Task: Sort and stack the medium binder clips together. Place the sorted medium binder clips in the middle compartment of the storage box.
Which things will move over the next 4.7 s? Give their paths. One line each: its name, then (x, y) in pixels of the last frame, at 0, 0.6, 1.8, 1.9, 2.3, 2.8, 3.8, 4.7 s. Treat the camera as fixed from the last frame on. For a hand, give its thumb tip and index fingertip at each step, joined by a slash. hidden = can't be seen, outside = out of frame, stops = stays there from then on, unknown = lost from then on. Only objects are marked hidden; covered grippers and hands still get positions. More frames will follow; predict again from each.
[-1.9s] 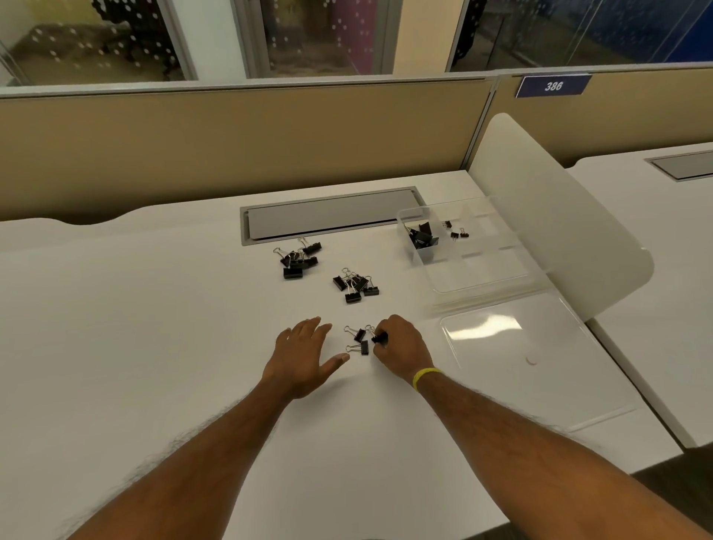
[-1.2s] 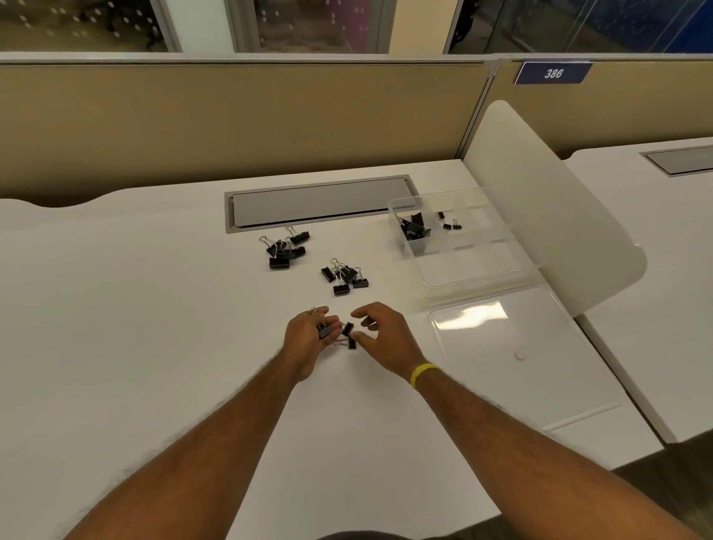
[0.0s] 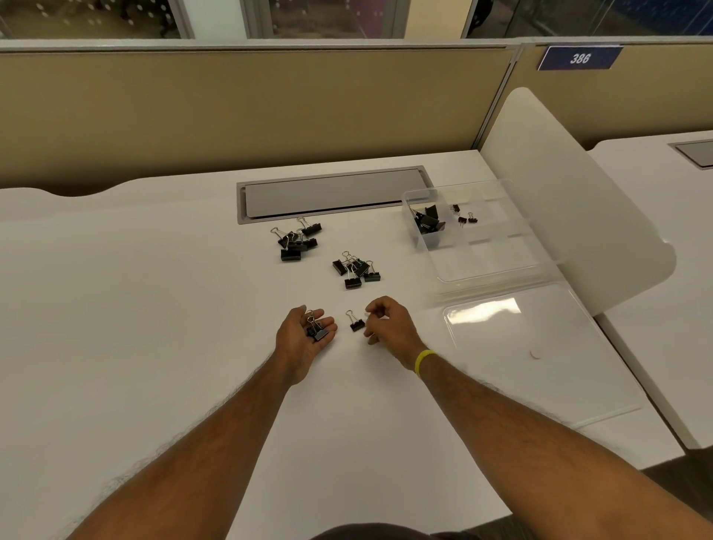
bunch of small black binder clips: (316, 331) (316, 331) (486, 250) (504, 233) (509, 206) (498, 212) stops
left hand: (306, 311)/(326, 316) (306, 308)/(326, 316) (487, 231)/(487, 250) (520, 208)/(507, 220) (492, 179)/(479, 181) (471, 202)/(455, 190) (423, 337)/(398, 277) (351, 306)/(336, 267)
right hand: (369, 322)/(367, 316) (352, 327)/(365, 322) unknown

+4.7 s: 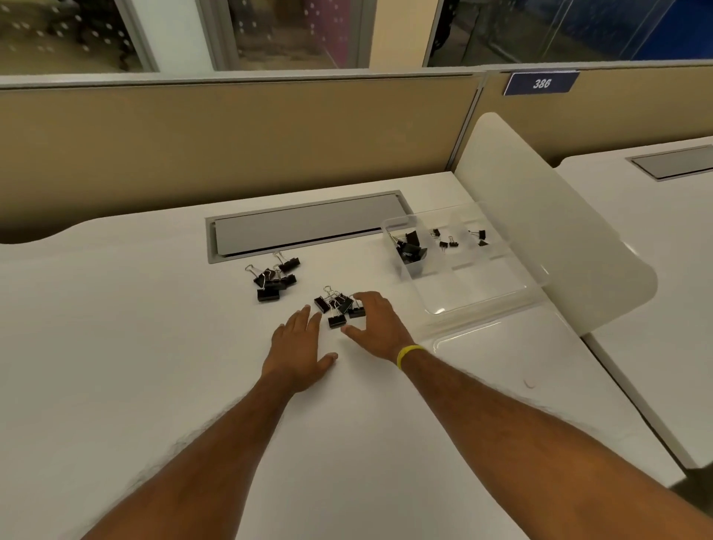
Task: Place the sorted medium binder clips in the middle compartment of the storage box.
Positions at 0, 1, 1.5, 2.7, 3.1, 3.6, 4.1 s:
bunch of medium black binder clips: (339, 306) (339, 308) (335, 307) (324, 312) (304, 321) (287, 330) (287, 329)
left hand: (337, 348)/(318, 306) (329, 320)/(323, 300) (328, 322)/(320, 299) (283, 316)/(293, 312) (284, 304)/(309, 308) (271, 307)/(294, 315) (273, 307)/(293, 316)
right hand: (345, 327)/(354, 297) (361, 310)/(357, 307) (342, 314)/(345, 305) (348, 321)/(354, 306) (305, 331)/(316, 306) (310, 331)/(320, 294) (332, 320)/(328, 306)

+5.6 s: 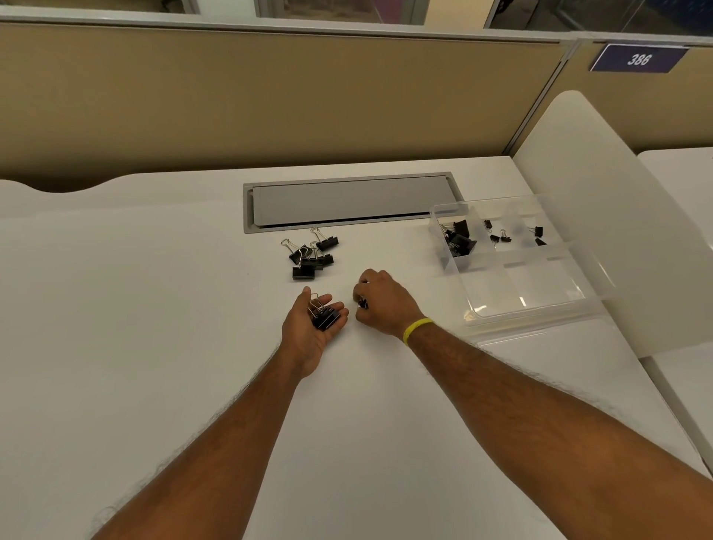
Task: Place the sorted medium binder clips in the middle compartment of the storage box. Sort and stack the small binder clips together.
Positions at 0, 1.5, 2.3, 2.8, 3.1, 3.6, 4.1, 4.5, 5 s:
bunch of medium black binder clips: (324, 316) (485, 275) (475, 289) (480, 288) stops
left hand: (311, 290)/(334, 301) (515, 250)/(529, 262) (497, 297)/(471, 282) (392, 353)/(361, 312) (344, 360)/(317, 311) (312, 328)/(286, 290) (311, 281)/(299, 251) (304, 277)/(301, 261) (296, 276)/(298, 261)
right hand: (361, 306)/(359, 299) (508, 256)/(491, 251) (504, 292)/(496, 281) (396, 354)/(405, 310) (347, 362)/(362, 310) (315, 326)/(331, 280) (317, 281)/(314, 252) (316, 276)/(313, 265) (312, 283)/(302, 262)

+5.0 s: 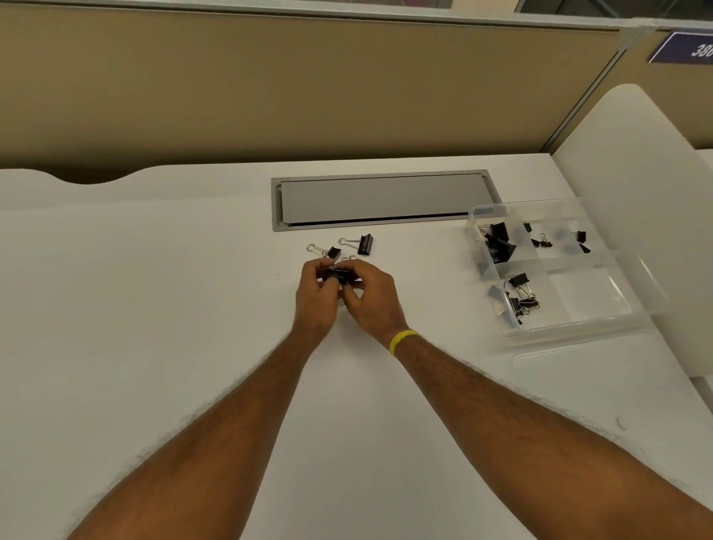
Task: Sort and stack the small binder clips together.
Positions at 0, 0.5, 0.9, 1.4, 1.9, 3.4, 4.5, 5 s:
bunch of larger black binder clips: (340, 273) (310, 287) (301, 290) (308, 291) (304, 293) (306, 302) (533, 358) (608, 305)
left hand: (330, 280)/(332, 264) (305, 274)/(309, 272) (297, 277)/(299, 274) (296, 276)/(314, 274) (298, 271)/(305, 279) (283, 279)/(312, 280) (537, 343)/(567, 360) (625, 279)/(655, 304)
right hand: (347, 288)/(337, 265) (353, 274)/(354, 267) (336, 284)/(344, 276) (319, 293)/(316, 281) (351, 267)/(351, 247) (321, 277)/(319, 265) (545, 353)/(549, 340) (625, 293)/(611, 287)

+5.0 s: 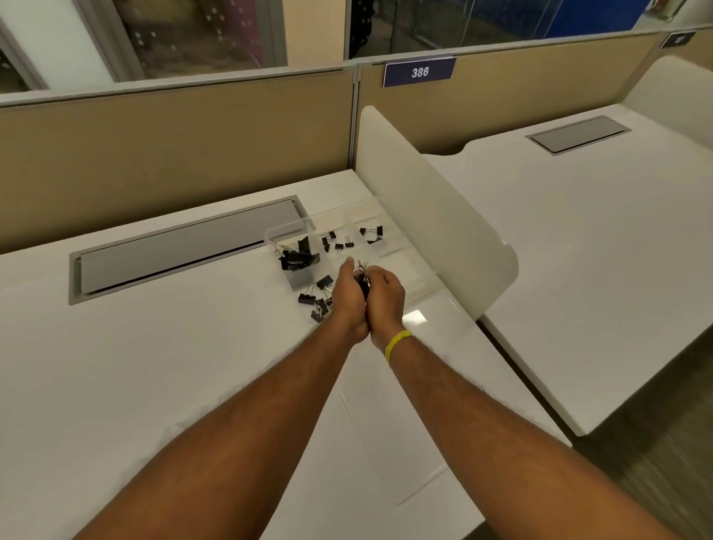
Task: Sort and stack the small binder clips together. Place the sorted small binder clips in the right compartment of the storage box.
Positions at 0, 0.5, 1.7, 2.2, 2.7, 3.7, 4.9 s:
clear plastic lid with red dot: (451, 376) (451, 376) (451, 376) (451, 376) (422, 377) (396, 379) (327, 311)
left hand: (355, 259)/(379, 272) (349, 246)/(354, 251) (344, 392)/(326, 344) (340, 441)/(332, 388) (360, 423)/(339, 381) (295, 411)/(313, 381) (225, 350)/(238, 343)
right hand: (369, 269)/(362, 268) (383, 252)/(372, 251) (356, 374)/(364, 337) (395, 414)/(405, 375) (466, 396)/(501, 374) (504, 378)/(494, 369) (409, 311)/(417, 303)

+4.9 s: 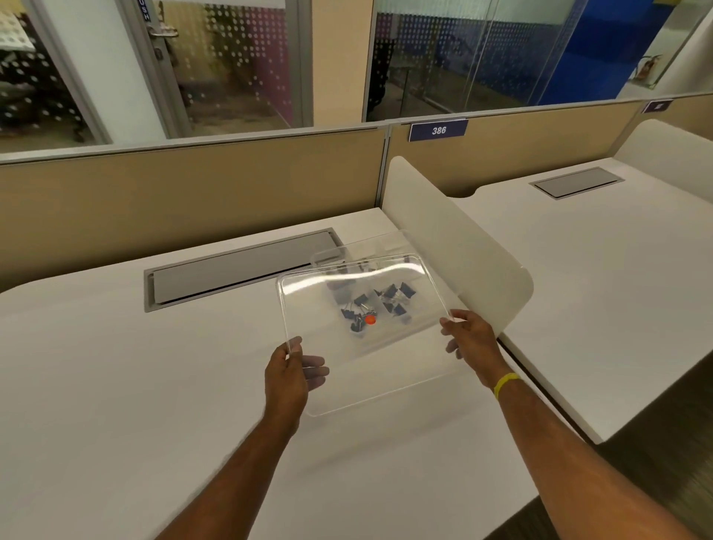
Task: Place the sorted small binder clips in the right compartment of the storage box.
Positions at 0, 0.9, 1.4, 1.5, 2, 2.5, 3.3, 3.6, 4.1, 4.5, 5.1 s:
clear plastic lid with red dot: (370, 320) (381, 274) stops
left hand: (294, 344)/(303, 339) (345, 299)/(330, 296) (356, 299)/(334, 295) (356, 299)/(336, 293) (355, 300)/(328, 289) (367, 298)/(334, 280) (363, 277)/(323, 256) stops
right hand: (442, 318)/(447, 314) (432, 267)/(443, 258) (434, 265)/(445, 257) (434, 266)/(444, 258) (433, 272)/(443, 263) (433, 274)/(443, 262) (428, 271)/(440, 258) (427, 271)/(439, 258) (412, 263)/(417, 244) (385, 250)/(396, 231) (384, 253)/(396, 234)

